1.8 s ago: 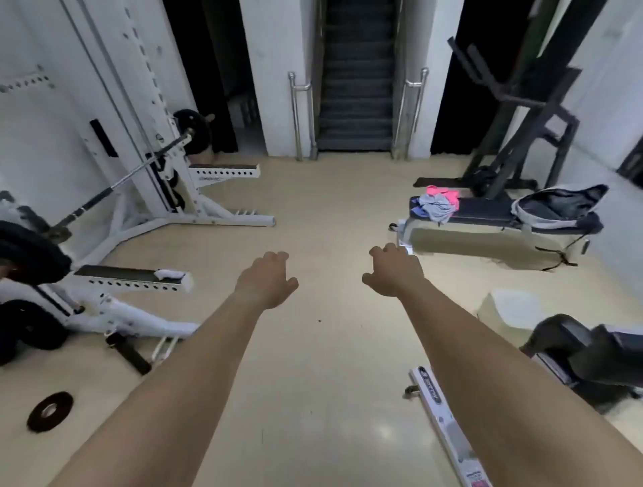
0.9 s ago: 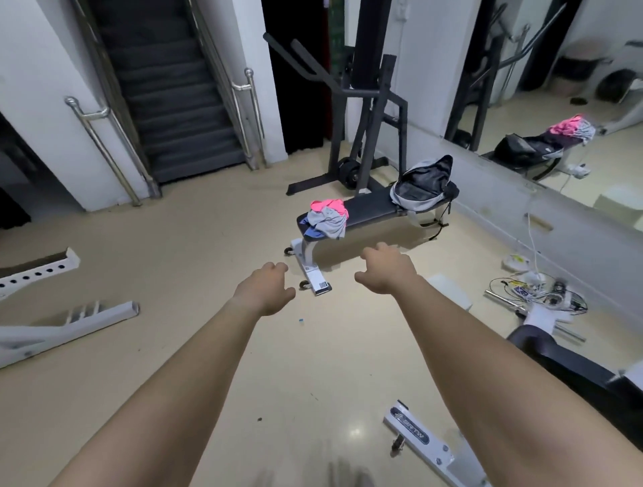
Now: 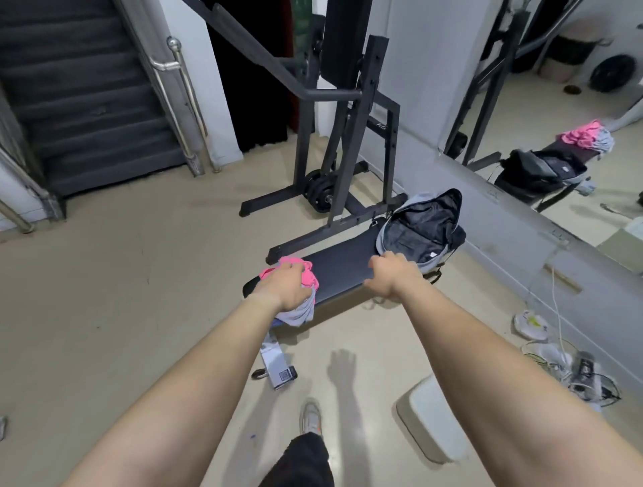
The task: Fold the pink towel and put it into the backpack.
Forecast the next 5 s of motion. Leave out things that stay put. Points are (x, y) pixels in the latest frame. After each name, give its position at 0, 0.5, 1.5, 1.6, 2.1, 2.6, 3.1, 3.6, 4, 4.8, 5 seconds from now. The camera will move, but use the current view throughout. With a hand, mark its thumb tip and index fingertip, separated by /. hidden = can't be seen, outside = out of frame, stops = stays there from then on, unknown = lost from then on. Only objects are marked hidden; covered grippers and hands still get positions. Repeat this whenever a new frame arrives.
pink towel: (299, 269) (299, 269) (299, 269) (299, 269) (299, 269) (299, 269) (299, 269) (297, 274) (326, 259) (360, 268) (358, 267)
left hand: (306, 288)/(303, 269) (329, 189)/(322, 184) (335, 207)/(326, 206) (333, 218)/(323, 217) (330, 241)/(323, 238) (345, 263)/(336, 257) (328, 283)/(319, 280) (295, 281)/(288, 277) (318, 262)/(308, 258) (355, 261)/(355, 258) (349, 258)/(352, 259)
right hand: (365, 281)/(372, 265) (362, 182)/(365, 178) (356, 199)/(352, 199) (353, 211)/(349, 210) (346, 236)/(342, 230) (358, 256)/(352, 248) (339, 277)/(331, 268) (302, 266)/(300, 266) (331, 237)/(328, 238) (358, 253)/(356, 254) (358, 250)/(358, 251)

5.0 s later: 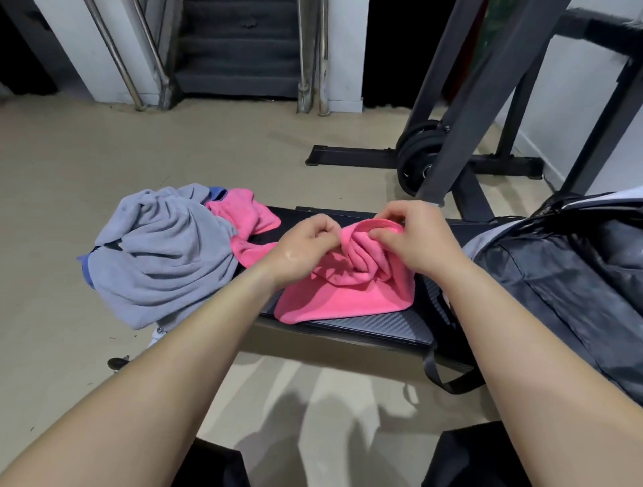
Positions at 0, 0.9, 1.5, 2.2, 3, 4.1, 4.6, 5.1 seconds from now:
pink towel: (347, 276) (341, 285) (333, 280) (338, 276) (332, 274) (318, 283) (323, 289) (323, 287)
left hand: (337, 241)/(339, 244) (331, 253)/(326, 244) (319, 243)/(324, 238) (325, 225)/(314, 231) (335, 232)/(323, 237) (298, 264)/(319, 251) (342, 253)/(329, 251) (339, 256)/(319, 259)
right hand: (375, 232)/(373, 233) (343, 242)/(353, 250) (320, 244)/(323, 232) (364, 246)/(362, 237) (377, 237)/(376, 233) (327, 254)/(332, 252) (345, 263)/(348, 257) (347, 256)/(349, 254)

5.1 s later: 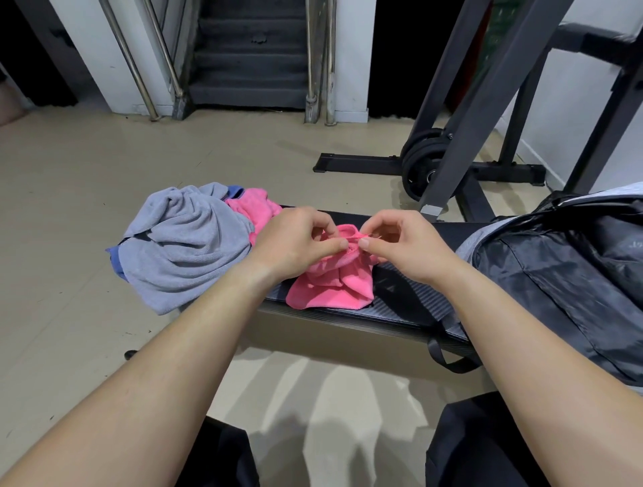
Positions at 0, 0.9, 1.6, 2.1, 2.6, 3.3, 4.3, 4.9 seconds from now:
pink towel: (336, 273) (383, 241) (384, 225) (371, 251) (354, 248) (342, 168) (344, 224) (336, 255)
left hand: (352, 242)/(333, 246) (364, 225)/(353, 212) (296, 250)/(302, 243) (266, 247)/(269, 245) (238, 211)/(243, 216) (192, 26)/(206, 38) (271, 158)/(273, 165) (267, 251)/(269, 258)
right hand: (359, 242)/(360, 241) (380, 150)/(378, 156) (450, 123)/(445, 127) (441, 164)/(434, 171) (431, 172)/(425, 172) (544, 41)/(511, 61) (426, 163)/(416, 170) (411, 268)/(403, 255)

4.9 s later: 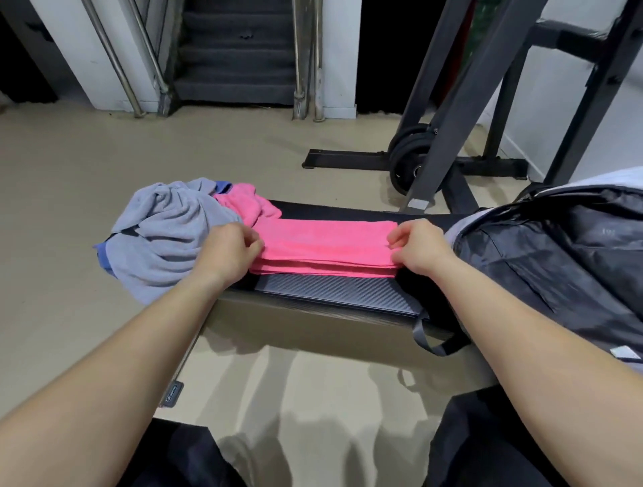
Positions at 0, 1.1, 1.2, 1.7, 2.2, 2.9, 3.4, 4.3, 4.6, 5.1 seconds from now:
pink towel: (323, 247) (324, 247) (324, 247) (326, 247) (333, 272) (318, 270) (321, 273) (304, 258) (335, 264) (340, 261)
left hand: (256, 244)/(258, 251) (264, 251)/(269, 252) (278, 243)/(281, 240) (309, 241)/(301, 219) (323, 271)/(323, 244) (259, 256)/(254, 251) (260, 284)/(249, 269) (288, 209)/(290, 204) (330, 227)/(335, 223) (371, 247)/(371, 247)
right hand: (397, 259)/(388, 246) (386, 244)/(379, 241) (370, 233)/(366, 226) (340, 241)/(353, 217) (341, 270)/(341, 233) (325, 278)/(323, 247) (339, 286)/(332, 250) (306, 261)/(311, 233) (355, 268)/(367, 231) (373, 271)/(373, 244)

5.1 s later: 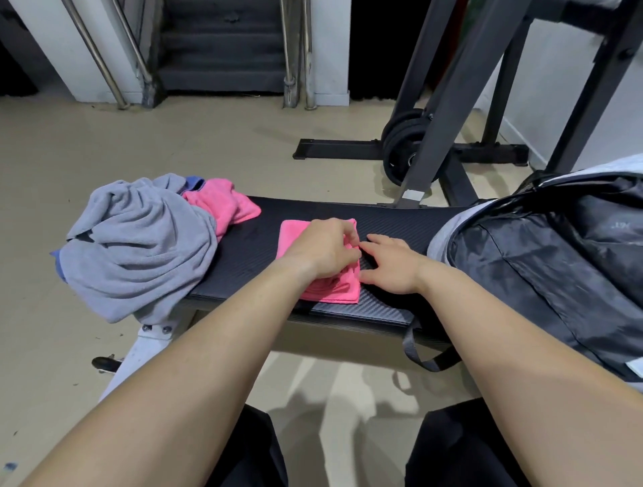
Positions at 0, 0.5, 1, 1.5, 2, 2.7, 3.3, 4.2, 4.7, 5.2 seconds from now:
pink towel: (321, 265) (319, 267) (315, 266) (303, 289) (308, 282) (294, 264) (289, 288) (301, 282) (295, 284) (293, 282)
left hand: (356, 249)/(356, 248) (313, 251)/(310, 223) (307, 259)/(308, 233) (283, 258)/(275, 259) (301, 244)/(299, 233) (268, 239)/(273, 231) (263, 287)/(266, 272) (288, 244)/(270, 241) (288, 248)/(291, 238) (288, 254)/(288, 234)
right hand: (359, 274)/(360, 244) (334, 246)/(327, 217) (333, 259)/(334, 228) (314, 279)/(348, 262) (333, 259)/(323, 241) (331, 244)/(321, 234) (337, 279)/(327, 268) (305, 270)/(323, 268) (303, 248)/(306, 241) (303, 254)/(306, 234)

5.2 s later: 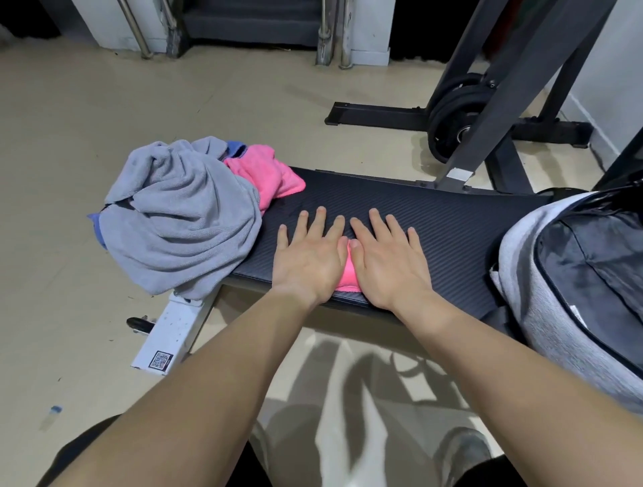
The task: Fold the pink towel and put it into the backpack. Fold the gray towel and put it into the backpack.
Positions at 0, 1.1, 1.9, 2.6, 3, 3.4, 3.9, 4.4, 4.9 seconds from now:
pink towel: (348, 271) outside (632, 240) (610, 226) (620, 226) (615, 227) outside hidden hidden
gray towel: (181, 216) (181, 216) (181, 216) (181, 216) (181, 216) (181, 216) (181, 216) (229, 209) (230, 201)
left hand: (339, 237)/(337, 214) (615, 227)/(579, 199) (574, 208)/(570, 203) (578, 192)/(585, 196) (588, 226)/(580, 189) (580, 208)/(557, 182) (325, 216)/(322, 194) (172, 212)/(168, 188) (175, 205)/(181, 197)
right hand: (356, 240)/(358, 216) outside (631, 225)/outside (556, 243)/(615, 211) (558, 254)/(603, 206) (619, 231)/(626, 188) (386, 208)/(390, 172) (230, 202)/(230, 166) (207, 130)/(199, 124)

